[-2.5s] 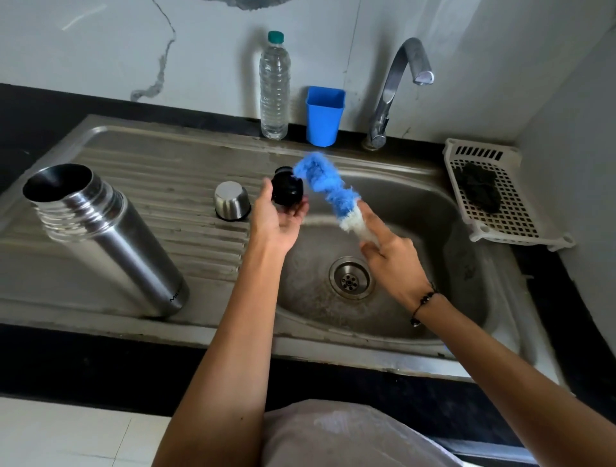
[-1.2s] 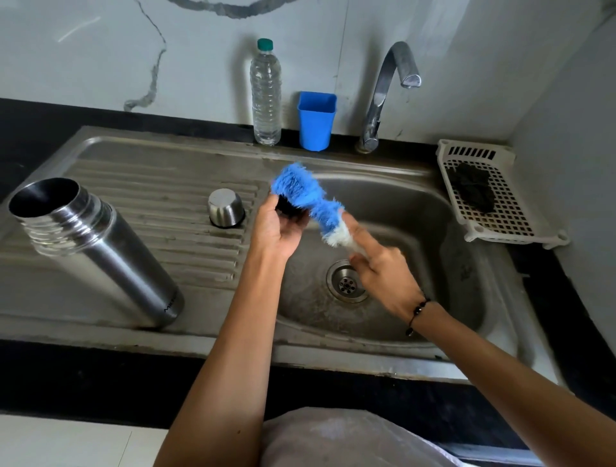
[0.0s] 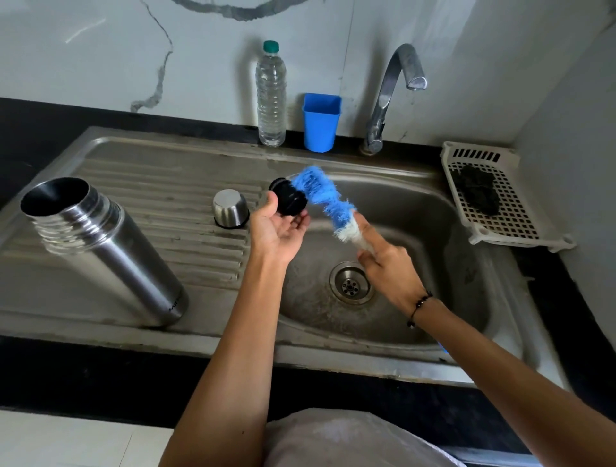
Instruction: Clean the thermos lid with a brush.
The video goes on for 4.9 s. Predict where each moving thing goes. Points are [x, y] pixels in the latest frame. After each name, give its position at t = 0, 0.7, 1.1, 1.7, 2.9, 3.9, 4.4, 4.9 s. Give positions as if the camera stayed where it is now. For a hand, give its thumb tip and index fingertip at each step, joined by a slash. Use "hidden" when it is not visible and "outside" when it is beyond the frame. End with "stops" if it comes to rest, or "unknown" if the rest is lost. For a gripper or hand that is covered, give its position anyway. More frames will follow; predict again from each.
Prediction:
black thermos lid: [288, 196] [285, 202] [276, 191] [293, 197] [281, 204] [283, 205] [286, 214] [282, 223]
blue and white bottle brush: [346, 224] [341, 220] [339, 232] [339, 213] [328, 225] [342, 208] [339, 221] [327, 228]
left hand: [277, 192]/[296, 195] [283, 202]/[286, 193] [274, 184]/[281, 193] [278, 193]/[298, 191] [271, 182]/[289, 191] [270, 188]/[279, 193] [273, 199]/[287, 193] [274, 202]/[288, 202]
right hand: [360, 250]/[361, 201] [368, 244]/[358, 197] [368, 259]/[353, 211] [358, 238]/[351, 189] [348, 255]/[345, 205] [364, 235]/[356, 184] [365, 246]/[356, 197] [355, 254]/[337, 206]

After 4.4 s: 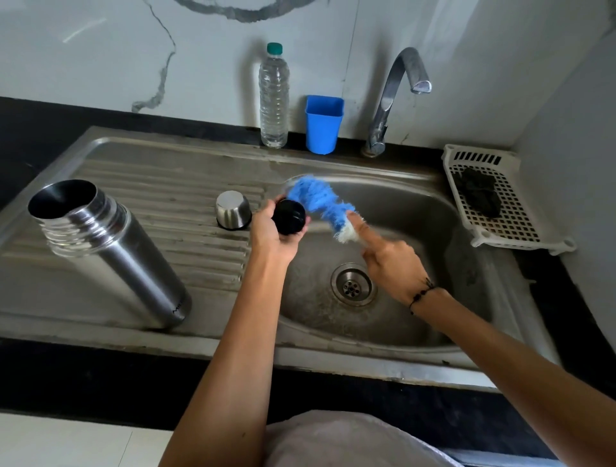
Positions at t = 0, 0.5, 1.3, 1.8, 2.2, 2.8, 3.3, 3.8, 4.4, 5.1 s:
black thermos lid: [289, 216] [286, 225] [291, 209] [293, 198] [287, 198] [294, 194] [285, 195] [289, 198] [291, 205] [274, 205]
blue and white bottle brush: [343, 223] [331, 230] [343, 221] [357, 216] [343, 227] [351, 217] [347, 228] [343, 223] [338, 224] [341, 237]
left hand: [277, 201]/[290, 195] [278, 204]/[291, 204] [284, 187]/[298, 191] [281, 178]/[293, 190] [285, 182]/[297, 191] [288, 188]/[303, 196] [282, 186]/[301, 196] [285, 185]/[306, 195] [284, 195]/[299, 198] [262, 192]/[284, 201]
right hand: [369, 248]/[360, 200] [358, 257]/[342, 209] [365, 251]/[361, 202] [374, 244]/[376, 194] [367, 256]/[363, 206] [372, 245]/[371, 196] [370, 256]/[363, 207] [361, 253]/[367, 202] [354, 249]/[342, 206] [357, 260]/[342, 224]

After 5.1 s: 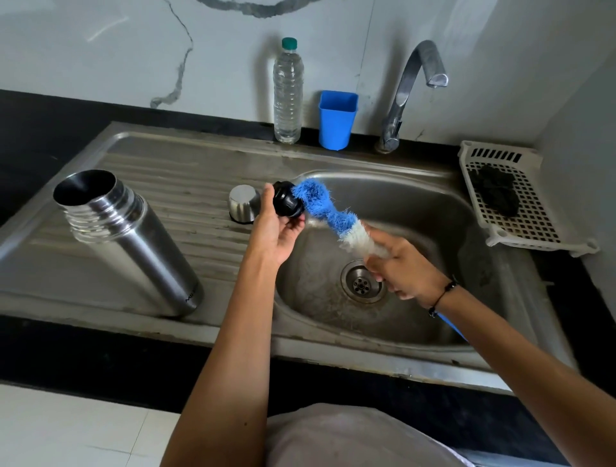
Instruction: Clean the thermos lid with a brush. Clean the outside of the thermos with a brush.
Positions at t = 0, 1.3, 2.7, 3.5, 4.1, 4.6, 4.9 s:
black thermos lid: [286, 199] [237, 232] [230, 237] stops
blue and white bottle brush: [351, 232] [305, 235] [281, 226] [390, 113] [348, 89] [346, 93] [355, 69]
steel thermos body: [134, 245] [134, 245] [140, 240] [341, 188] [343, 170] [333, 168] [331, 172]
left hand: [274, 186]/[295, 196] [251, 235]/[220, 214] [178, 246]/[106, 229] [350, 168]/[337, 165] [342, 146]/[341, 153] [331, 145]/[330, 150] [326, 144]/[327, 154]
right hand: [367, 256]/[352, 219] [321, 257]/[307, 218] [294, 250]/[283, 209] [405, 142]/[401, 92] [359, 91]/[364, 92] [364, 86]/[362, 92] [374, 55]/[373, 63]

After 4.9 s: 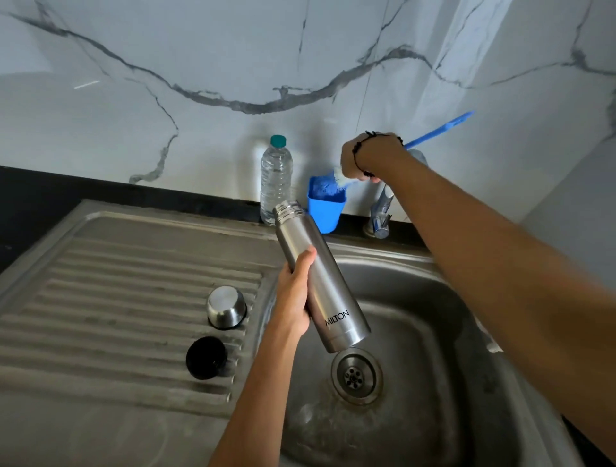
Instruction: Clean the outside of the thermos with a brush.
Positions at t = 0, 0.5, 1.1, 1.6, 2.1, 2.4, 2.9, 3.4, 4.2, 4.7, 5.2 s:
blue and white bottle brush: [345, 176] [390, 299] [376, 317] [384, 322] [395, 312] [381, 318] [382, 316] [395, 323] [383, 331] [380, 326] [389, 316]
steel thermos body: [321, 276] [327, 320] [320, 329] [320, 331] [320, 337] [318, 337] [318, 335] [314, 339] [314, 334] [319, 334] [324, 328]
left hand: [315, 249]/[316, 254] [296, 290]/[326, 293] [293, 307]/[326, 314] [304, 304]/[333, 314] [310, 309]/[342, 324] [315, 315]/[349, 324] [310, 313]/[339, 319] [319, 331]/[349, 327] [316, 318]/[346, 319] [313, 319]/[349, 326] [315, 312]/[354, 323]
right hand: [364, 166]/[363, 172] [434, 316]/[382, 277] [406, 336]/[381, 291] [411, 342]/[395, 297] [422, 334]/[407, 291] [403, 344]/[389, 300] [403, 345]/[394, 301] [412, 351]/[408, 307] [400, 360]/[396, 317] [391, 358]/[389, 317] [402, 347]/[403, 304]

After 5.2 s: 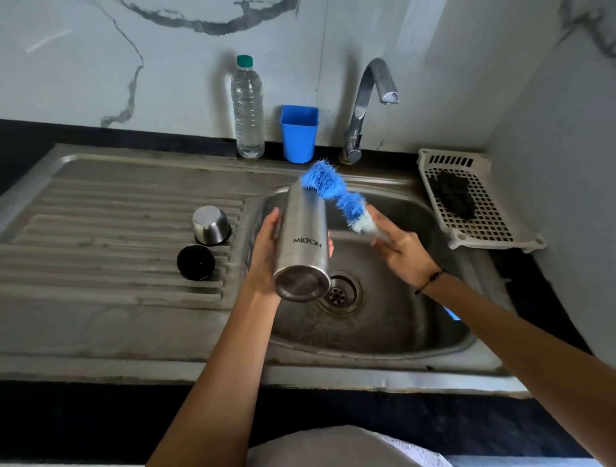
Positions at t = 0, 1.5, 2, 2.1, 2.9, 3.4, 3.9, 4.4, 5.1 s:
blue and white bottle brush: [359, 217] [355, 220] [374, 230] [369, 251] [367, 230] [371, 253] [359, 269] [354, 269] [349, 222]
steel thermos body: [303, 239] [303, 248] [282, 227] [281, 231] [298, 239] [289, 239] [284, 232] [283, 235] [290, 230]
left hand: [289, 208]/[327, 224] [300, 225]/[324, 233] [263, 210]/[298, 212] [265, 215]/[296, 215] [284, 229]/[311, 226] [286, 217]/[306, 219] [277, 217]/[305, 219] [269, 223]/[292, 222] [276, 207]/[308, 213]
right hand: [372, 243]/[370, 203] [375, 241]/[361, 198] [383, 254]/[379, 211] [379, 272]/[370, 231] [376, 248]/[370, 205] [382, 272]/[367, 233] [372, 281]/[357, 244] [370, 285]/[356, 248] [362, 247]/[355, 208]

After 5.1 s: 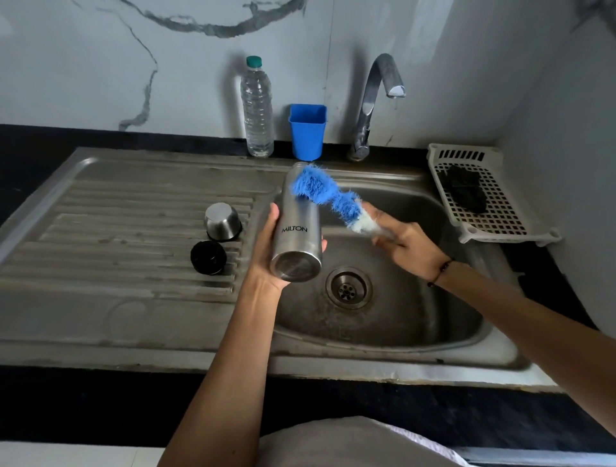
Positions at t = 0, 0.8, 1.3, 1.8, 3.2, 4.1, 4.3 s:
blue and white bottle brush: [357, 216] [365, 244] [366, 251] [370, 225] [377, 220] [373, 230] [362, 251]
steel thermos body: [298, 223] [301, 232] [294, 227] [308, 236] [310, 227] [304, 225] [311, 212]
left hand: [284, 201]/[316, 208] [292, 208]/[325, 220] [279, 208]/[314, 213] [293, 200]/[316, 209] [296, 219]/[316, 220] stops
right hand: [370, 241]/[363, 201] [380, 267]/[374, 227] [376, 274]/[367, 236] [389, 250]/[377, 205] [404, 246]/[387, 203] [401, 252]/[378, 212] [392, 266]/[363, 231]

